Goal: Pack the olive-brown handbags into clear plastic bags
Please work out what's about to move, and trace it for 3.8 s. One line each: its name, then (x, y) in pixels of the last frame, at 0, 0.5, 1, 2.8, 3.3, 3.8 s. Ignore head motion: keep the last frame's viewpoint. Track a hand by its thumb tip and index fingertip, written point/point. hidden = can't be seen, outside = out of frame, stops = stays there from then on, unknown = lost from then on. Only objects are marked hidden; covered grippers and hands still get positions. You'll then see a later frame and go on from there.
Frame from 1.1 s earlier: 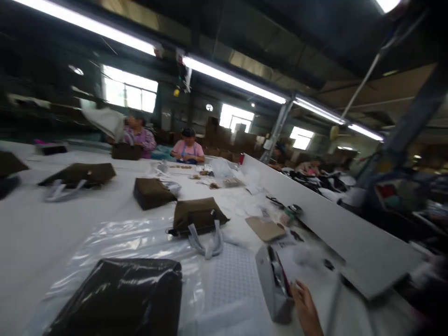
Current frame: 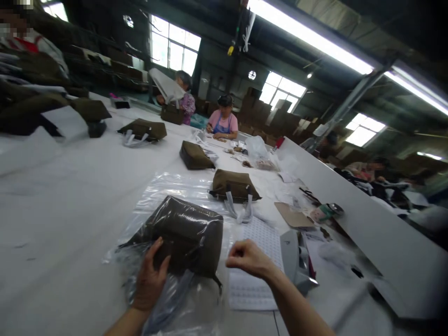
olive-brown handbag: (183, 236) (176, 240) (195, 222) (191, 243) hidden hidden
clear plastic bag: (178, 257) (173, 259) (185, 247) (177, 258) hidden hidden
strip of clear tape: hidden hidden hidden (306, 255) (324, 277) (291, 262)
left hand: (168, 256)/(159, 241) (166, 257)/(166, 245) (176, 241)/(178, 227) (169, 291)/(177, 266) unknown

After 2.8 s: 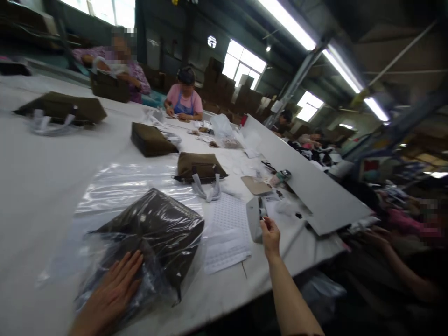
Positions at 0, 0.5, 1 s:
strip of clear tape: (262, 216) (276, 228) (251, 224)
right hand: (260, 222)/(261, 218) (275, 223)/(276, 225) (248, 228)/(252, 234)

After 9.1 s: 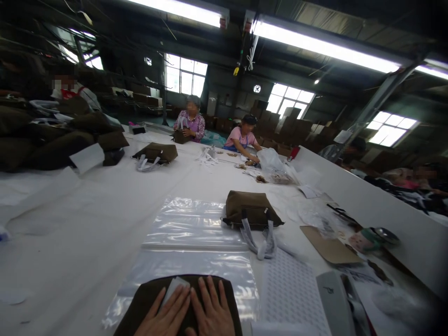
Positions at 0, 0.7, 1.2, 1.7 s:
clear plastic bag: (196, 238) (195, 227) (194, 229) (186, 231)
left hand: outside/(196, 307) (172, 208)/(166, 213) (170, 191)/(160, 191) (164, 251)/(158, 258)

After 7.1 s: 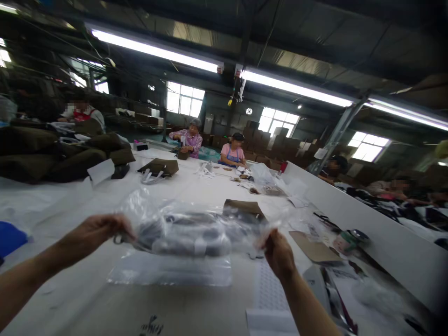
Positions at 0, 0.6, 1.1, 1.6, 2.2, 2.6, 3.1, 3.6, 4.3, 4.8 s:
olive-brown handbag: (186, 234) (170, 285) (176, 264) stops
clear plastic bag: (193, 229) (166, 301) (172, 267) stops
white sticker sheet: (272, 323) (272, 323) (291, 328) (295, 331) (299, 306) (297, 301) (289, 299) (284, 300) (284, 314) (284, 314)
small white sticker: hidden hidden hidden hidden hidden hidden hidden (313, 333) (281, 287) (227, 279)
right hand: (268, 225)/(263, 236) (258, 298)/(242, 305) outside outside/(324, 328) (326, 330)/(327, 325) (326, 330)/(328, 322) (321, 334)/(317, 320) (316, 329)/(315, 318) (292, 304)/(289, 295) (228, 293)/(226, 281)

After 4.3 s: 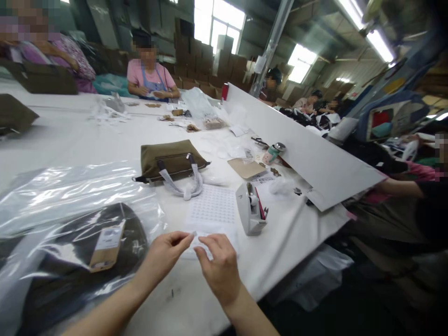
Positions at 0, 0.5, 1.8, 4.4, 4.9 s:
olive-brown handbag: (77, 261) (77, 261) (77, 261) (23, 252) (105, 234)
clear plastic bag: (81, 263) (81, 263) (81, 263) (39, 233) (104, 224)
small white sticker: (194, 235) (74, 292) outside hidden hidden
left hand: (194, 237)/(194, 243) (51, 335)/(99, 293) outside unknown
right hand: (201, 250)/(199, 241) (70, 317)/(70, 299) outside (6, 163)/(30, 192) (132, 213)/(130, 216)

